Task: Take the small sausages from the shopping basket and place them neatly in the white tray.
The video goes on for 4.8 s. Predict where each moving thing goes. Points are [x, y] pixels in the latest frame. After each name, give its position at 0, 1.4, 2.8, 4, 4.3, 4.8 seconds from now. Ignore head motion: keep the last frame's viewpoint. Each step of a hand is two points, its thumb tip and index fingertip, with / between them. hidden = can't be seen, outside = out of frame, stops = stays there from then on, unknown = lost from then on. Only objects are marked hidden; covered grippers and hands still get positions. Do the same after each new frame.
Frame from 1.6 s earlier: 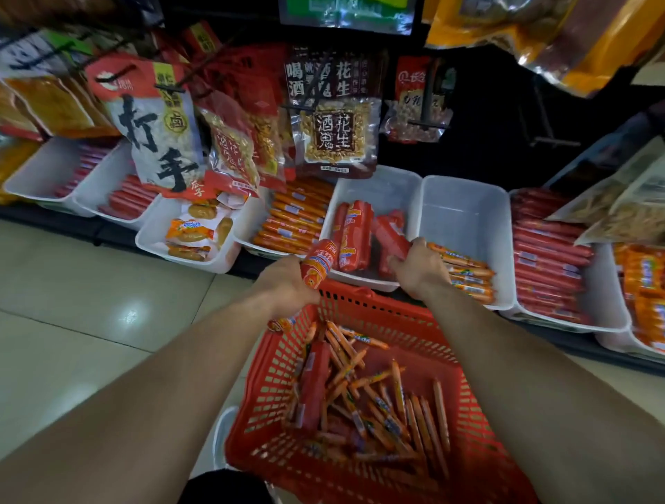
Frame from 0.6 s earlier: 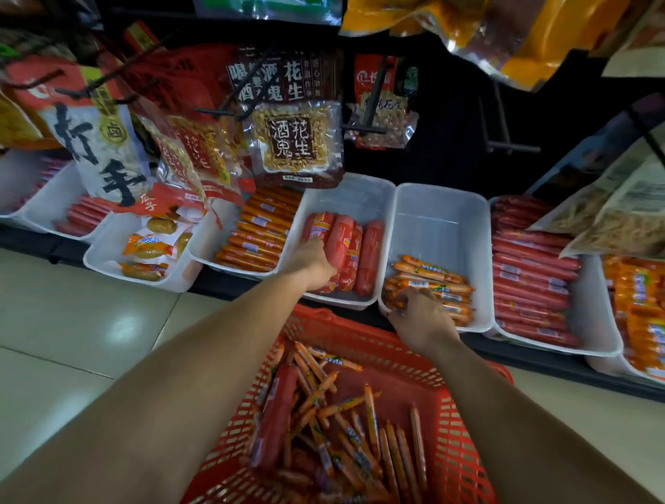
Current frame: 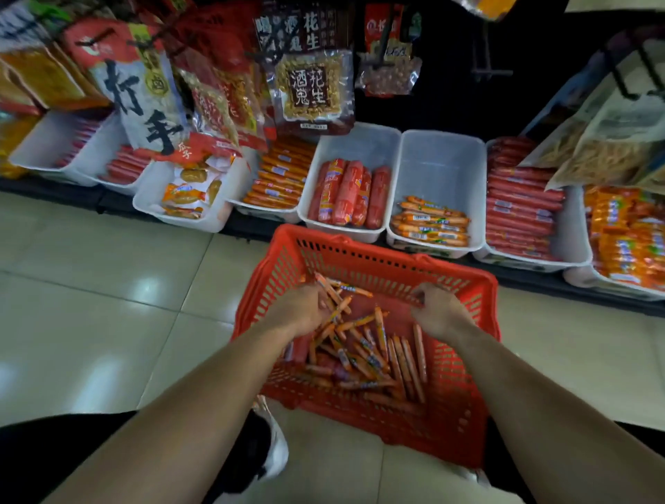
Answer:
bunch of small orange sausages: [395, 361] [373, 349] [382, 362] [396, 340] [454, 280] [474, 209]
bunch of small orange sausages: [335, 322] [338, 317] [344, 326] [338, 293] [331, 238] [345, 193]
left hand: [329, 310]/[324, 304] [348, 344]/[349, 330] [353, 348]/[346, 329] [333, 291]/[324, 284] [323, 246]/[315, 239] [343, 195]/[340, 191]
right hand: [409, 308]/[411, 298] [356, 367]/[393, 336] [373, 370]/[382, 360] [372, 327]/[381, 331] [420, 267]/[438, 271] [442, 198]/[457, 192]

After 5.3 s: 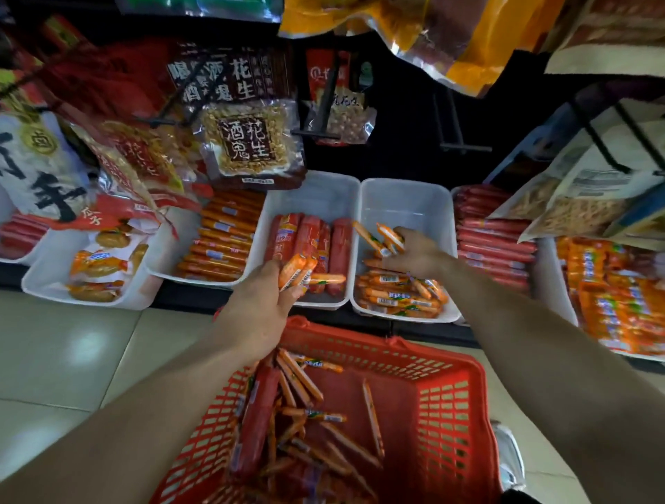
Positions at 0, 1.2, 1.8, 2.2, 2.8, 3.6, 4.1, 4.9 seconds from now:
large red sausage: [255, 420] [255, 420] [255, 420] hidden hidden hidden hidden [265, 402]
bunch of small orange sausages: [400, 260] [383, 282] [402, 274] [412, 259] stops
bunch of small orange sausages: [300, 274] [340, 273] [354, 280] [411, 286] [406, 288] [406, 282] [393, 279] [393, 279]
left hand: [296, 281]/[290, 275] [343, 283]/[337, 273] [361, 292]/[354, 292] [415, 298]/[415, 274] [407, 291]/[405, 259] [400, 289]/[401, 260] [301, 414]/[300, 396] [273, 426]/[247, 402]
right hand: [379, 263]/[388, 246] [382, 289]/[368, 260] [433, 283]/[426, 257] [464, 275]/[455, 254] [428, 292]/[425, 279] [441, 287]/[430, 269] [371, 422]/[369, 400] [290, 468]/[295, 457]

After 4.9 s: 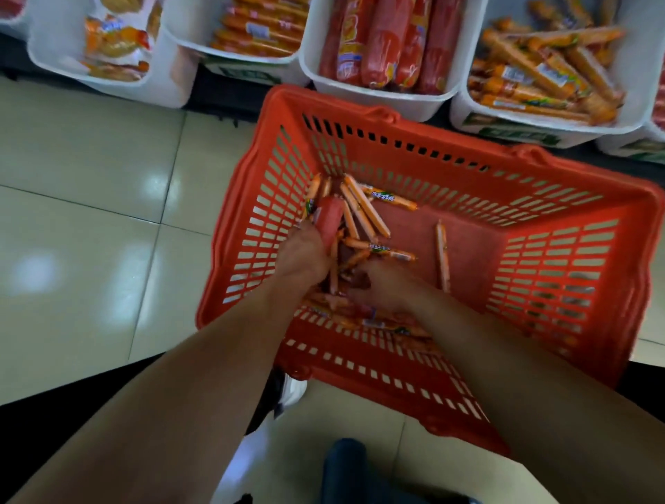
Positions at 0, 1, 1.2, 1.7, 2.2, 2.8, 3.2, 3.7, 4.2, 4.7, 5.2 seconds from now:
large red sausage: [325, 227] [329, 234] [324, 230] [297, 153] [294, 81] [376, 26] [405, 25] [402, 18] stops
large red sausage: [359, 307] [378, 312] [377, 295] [478, 148] outside [427, 34] stops
bunch of small orange sausages: hidden hidden hidden [411, 291] [411, 291] [411, 291] [411, 291] [411, 291] [404, 285] [415, 263] [426, 262]
bunch of small orange sausages: hidden hidden hidden [354, 216] [354, 216] [354, 216] [354, 216] [354, 216] [354, 215] [374, 226] [381, 237]
left hand: [333, 253]/[304, 227] [327, 264]/[313, 226] [323, 261]/[308, 227] [282, 222]/[274, 145] [288, 100]/[273, 66] [407, 5]/outside [401, 21]/outside [339, 223]/[339, 206] [335, 266]/[367, 226] [359, 263]/[377, 203] [369, 268]/[368, 208]
right hand: [350, 291]/[355, 283] [373, 323]/[391, 307] [382, 319]/[391, 301] [518, 214]/[552, 174] outside [525, 87]/[527, 82] [523, 84]/[522, 75] [436, 205]/[433, 183] [394, 332]/[409, 250] [407, 304]/[432, 238] [414, 301]/[454, 253]

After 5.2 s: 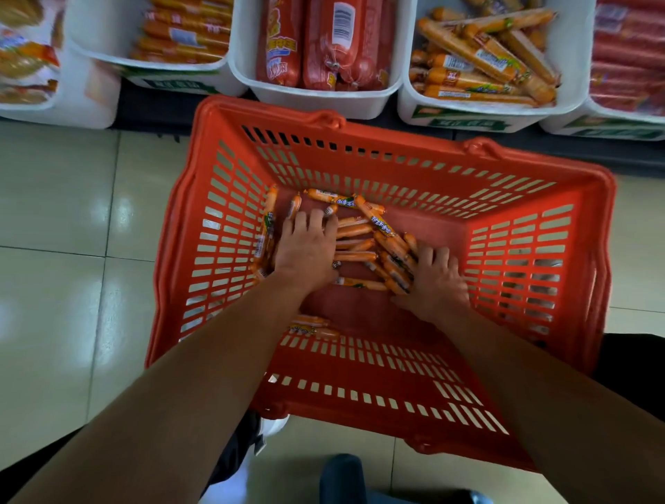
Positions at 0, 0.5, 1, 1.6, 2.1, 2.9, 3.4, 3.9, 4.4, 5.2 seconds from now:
bunch of small orange sausages: [397, 260] [392, 266] [398, 279] [442, 252] outside [489, 58] [468, 53] [460, 60] [501, 68] [471, 75]
bunch of small orange sausages: [348, 241] [346, 249] [350, 253] [315, 225] [299, 42] [322, 54] [338, 75] [340, 74] [424, 41] [482, 12]
left hand: [340, 274]/[330, 213] [341, 284]/[327, 235] [345, 282]/[327, 248] [316, 271]/[288, 223] [294, 124]/[262, 30] [336, 101]/[314, 39] [344, 118]/[326, 60] [345, 114]/[326, 54] [413, 74]/outside outside
right hand: [390, 302]/[423, 248] [390, 304]/[412, 270] [385, 307]/[398, 273] [425, 300]/[440, 256] outside [494, 79]/[489, 23] [489, 45]/[485, 16] [464, 62]/[465, 21] [597, 17]/[576, 11] [524, 48]/[496, 21]

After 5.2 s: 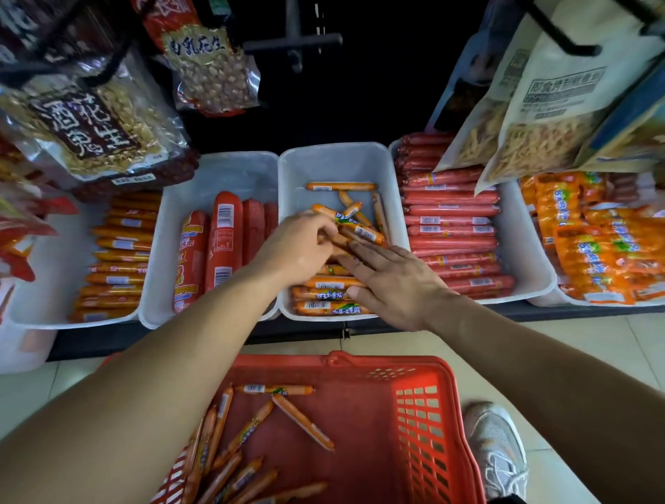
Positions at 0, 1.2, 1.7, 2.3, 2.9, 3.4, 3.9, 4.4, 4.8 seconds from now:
bunch of small orange sausages: [330, 291] [333, 281] [336, 286] [337, 284] [335, 287] [338, 283] [343, 280] stops
bunch of small orange sausages: [338, 237] [340, 246] [341, 249] [346, 248] stops
left hand: [331, 238]/[339, 231] [361, 240]/[352, 238] [365, 258]/[339, 251] [365, 244]/[336, 239] [360, 248]/[335, 239] [354, 221]/[354, 222] [361, 219]/[361, 200] [353, 219]/[350, 220] [368, 218]/[380, 197]
right hand: [349, 285]/[341, 251] [367, 275]/[356, 263] [361, 308]/[363, 266] [371, 290]/[368, 255] [369, 289]/[366, 252] [380, 273]/[358, 257] [380, 275]/[360, 257] stops

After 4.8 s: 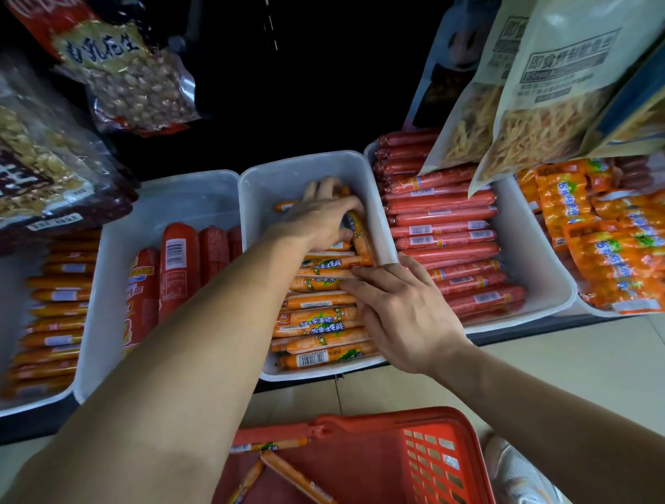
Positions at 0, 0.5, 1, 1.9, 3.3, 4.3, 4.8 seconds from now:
bunch of small orange sausages: [328, 267] [327, 261] [335, 268] [325, 259] [320, 236] [303, 243] [303, 243]
left hand: [350, 234]/[361, 209] [321, 233]/[323, 220] [358, 239]/[364, 208] [330, 226]/[331, 216] [348, 275]/[345, 229] [341, 302]/[343, 265] outside/[131, 476]
right hand: [365, 305]/[349, 284] [366, 307]/[348, 286] [362, 307]/[341, 289] [363, 306]/[343, 287] [401, 299]/[398, 267] [392, 306]/[395, 267] [246, 406]/[235, 307]

